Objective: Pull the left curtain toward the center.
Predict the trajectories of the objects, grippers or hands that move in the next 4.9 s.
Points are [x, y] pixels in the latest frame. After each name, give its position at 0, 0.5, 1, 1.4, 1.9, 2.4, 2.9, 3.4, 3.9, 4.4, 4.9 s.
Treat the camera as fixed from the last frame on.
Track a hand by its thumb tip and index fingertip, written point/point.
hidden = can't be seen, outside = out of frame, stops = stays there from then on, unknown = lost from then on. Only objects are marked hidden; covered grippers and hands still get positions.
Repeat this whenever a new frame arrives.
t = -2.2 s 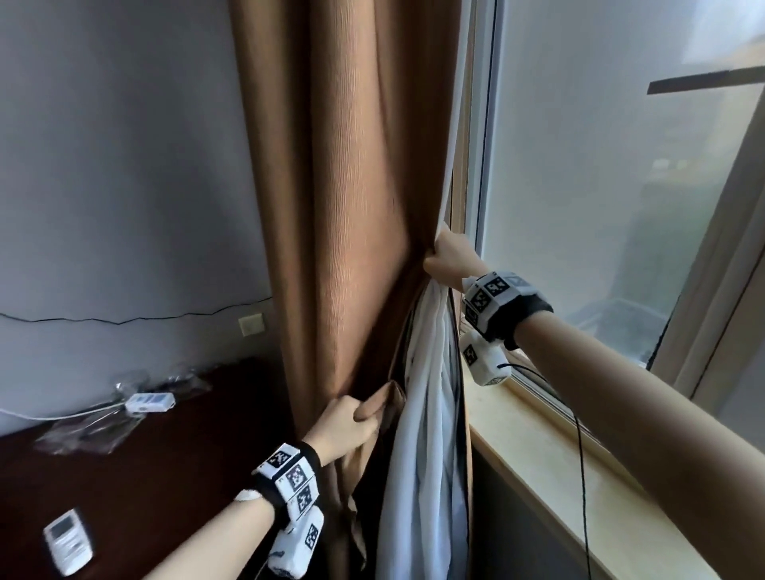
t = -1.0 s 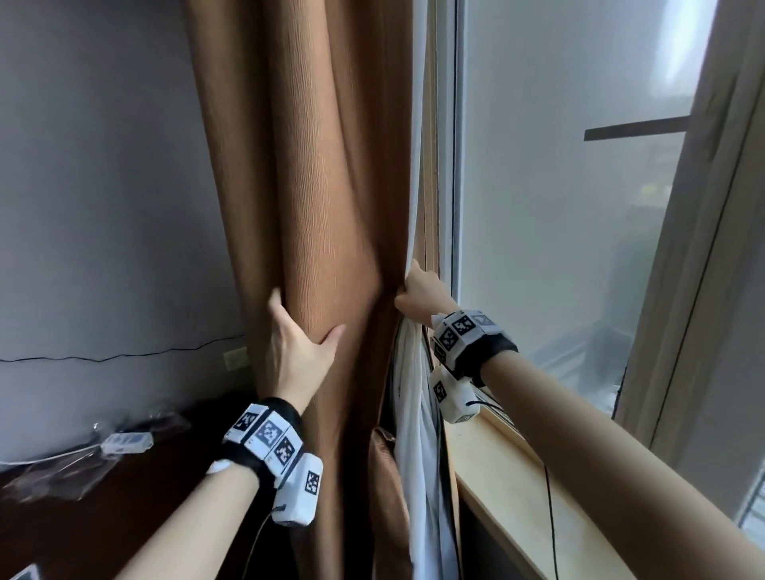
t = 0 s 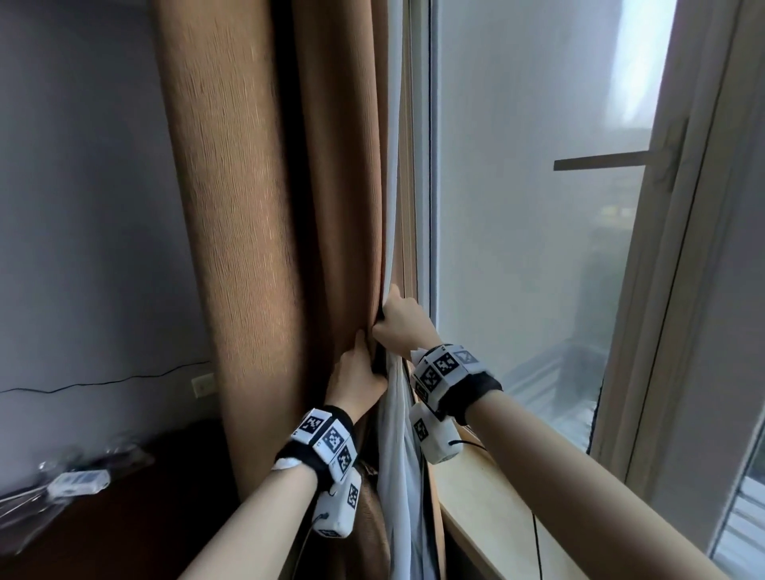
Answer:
brown curtain: [305, 293] [299, 301] [310, 314] [314, 327] [321, 333] [314, 323] [313, 320] [322, 321] [326, 319] [298, 333] [315, 334]
left hand: [383, 365]/[371, 336] [394, 404]/[390, 393] [385, 451]/[387, 425] [250, 350]/[186, 310] [224, 368]/[222, 371] [367, 381]/[364, 355] [392, 386]/[398, 373] [360, 368]/[362, 381] [320, 347]/[297, 343] [153, 371]/[150, 378] [302, 374]/[293, 375]
right hand: [378, 320]/[386, 309] [361, 316]/[372, 316] [387, 329]/[400, 333] [394, 326]/[393, 316] [400, 330]/[397, 318] [398, 337]/[397, 333] [379, 334]/[386, 332] [397, 330]/[401, 325] [398, 329]/[404, 323] [405, 327]/[410, 319] [397, 335]/[399, 322]

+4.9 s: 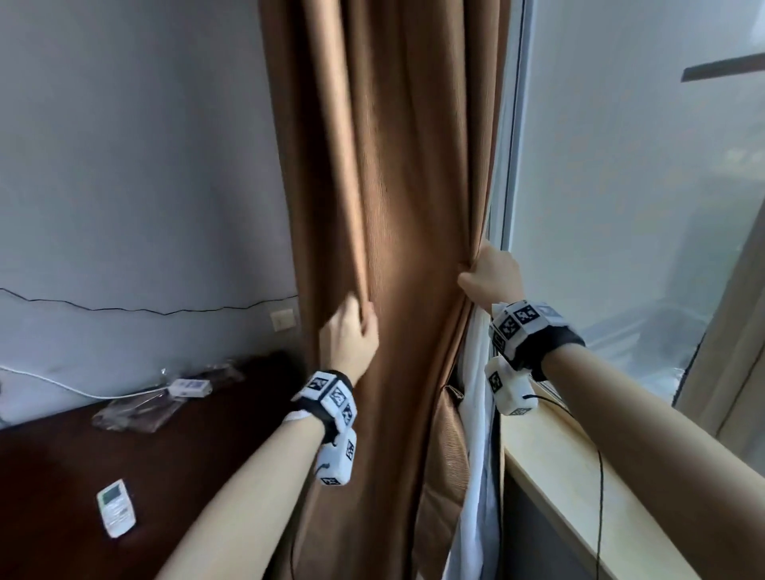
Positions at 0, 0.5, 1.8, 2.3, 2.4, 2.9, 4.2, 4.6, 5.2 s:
brown curtain: [388, 269] [395, 268] [379, 274] [368, 271] [369, 273] [365, 277] [372, 276] [386, 277] [399, 274]
left hand: [376, 305]/[366, 307] [463, 323]/[470, 292] [334, 306]/[322, 320] [404, 336]/[416, 318] [407, 338]/[423, 316] [400, 339]/[427, 328] [384, 339]/[384, 349] [420, 345]/[433, 335] [448, 351]/[460, 346]
right hand: [469, 275]/[472, 262] [473, 273]/[476, 263] [455, 282]/[461, 267] [438, 288]/[444, 269] [439, 289]/[443, 268] [427, 288]/[438, 267] [432, 284]/[440, 263] [444, 286]/[452, 264] [459, 282]/[466, 266]

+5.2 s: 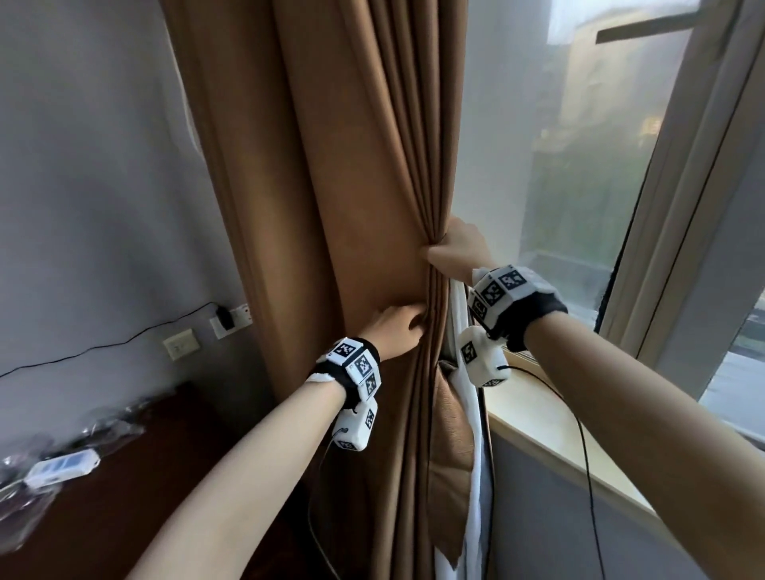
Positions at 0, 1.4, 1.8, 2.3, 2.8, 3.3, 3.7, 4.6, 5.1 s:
left hand: [423, 328]/[430, 320] [414, 291]/[413, 284] [426, 297]/[428, 271] [284, 268]/[259, 255] [294, 286]/[287, 299] [412, 303]/[408, 311] [416, 311]/[418, 315] [256, 295]/[201, 278] [334, 287]/[316, 299]
right hand: [429, 253]/[429, 236] [435, 256]/[430, 239] [405, 246]/[419, 221] [424, 248]/[428, 233] [416, 247]/[420, 234] [424, 255]/[425, 242] [412, 238]/[421, 232] [405, 258]/[412, 237] [414, 257]/[417, 235]

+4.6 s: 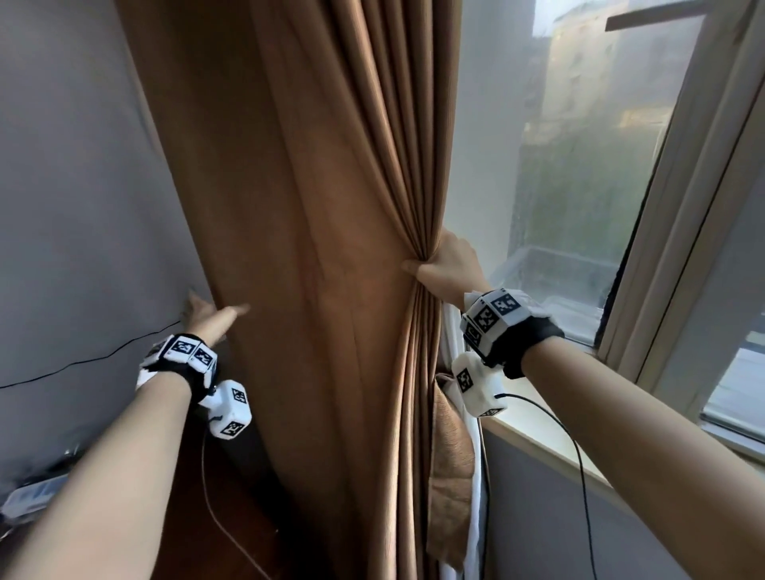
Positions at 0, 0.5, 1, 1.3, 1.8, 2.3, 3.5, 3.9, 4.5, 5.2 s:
brown curtain: [341, 263] [362, 254] [362, 249] [360, 259] [353, 247] [361, 253] [371, 260] [363, 265] [368, 261] [379, 271]
left hand: [248, 306]/[187, 289] [333, 297]/[314, 311] [420, 312]/[419, 315] [424, 323]/[428, 322] [363, 272]/[360, 283] [249, 319]/[211, 292] [426, 323]/[415, 307] [447, 354]/[421, 346] [318, 303]/[256, 288] [364, 296]/[358, 313]
right hand: [409, 265]/[415, 242] [418, 264]/[420, 239] [428, 267]/[428, 245] [400, 236]/[421, 228] [421, 268]/[422, 239] [421, 267]/[423, 242] [420, 272]/[417, 247] [375, 272]/[410, 244] [405, 272]/[407, 244] [404, 279]/[409, 249]

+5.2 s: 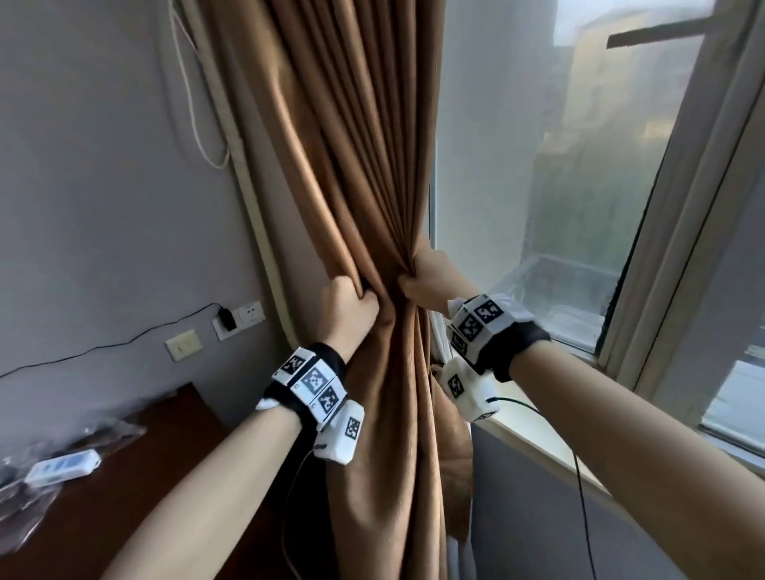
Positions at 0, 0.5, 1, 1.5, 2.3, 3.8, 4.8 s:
brown curtain: [382, 269] [379, 253] [385, 241] [387, 241] [385, 241] [376, 239] [390, 251]
brown fabric tieback strap: [453, 460] [453, 460] [453, 460] [439, 446] [449, 460] [470, 444] [470, 444]
left hand: [368, 292]/[361, 307] [432, 250]/[404, 277] [415, 239]/[394, 253] [403, 248]/[387, 255] [403, 250]/[386, 263] [396, 252]/[365, 254] [381, 233]/[391, 240]
right hand: [406, 277]/[412, 250] [389, 311]/[387, 268] [423, 321]/[403, 274] [428, 374]/[431, 376] [439, 383]/[437, 380] [353, 293]/[395, 212] [396, 264]/[396, 232]

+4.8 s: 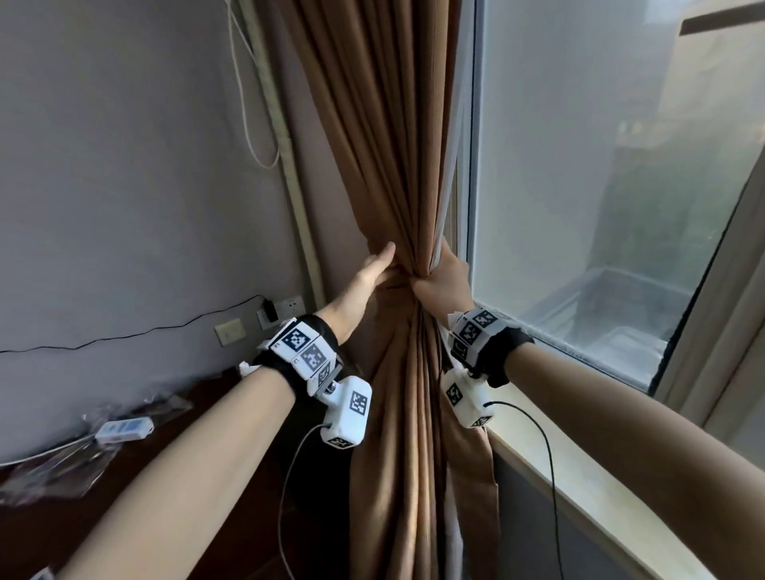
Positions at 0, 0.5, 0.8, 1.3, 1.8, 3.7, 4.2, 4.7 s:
brown fabric tieback strap: [475, 484] [475, 484] [474, 471] [343, 398] [383, 363] [414, 380] [413, 383] [411, 387]
left hand: [393, 245]/[408, 252] [452, 398]/[434, 401] [473, 420]/[469, 420] [352, 381]/[350, 376] [357, 322]/[367, 324] [373, 276]/[389, 289] unknown
right hand: [414, 276]/[417, 242] [422, 276]/[421, 246] [419, 277]/[417, 243] [422, 277]/[423, 246] [414, 283]/[415, 256] [414, 282]/[415, 260] [397, 291]/[401, 263] [397, 283]/[409, 268]

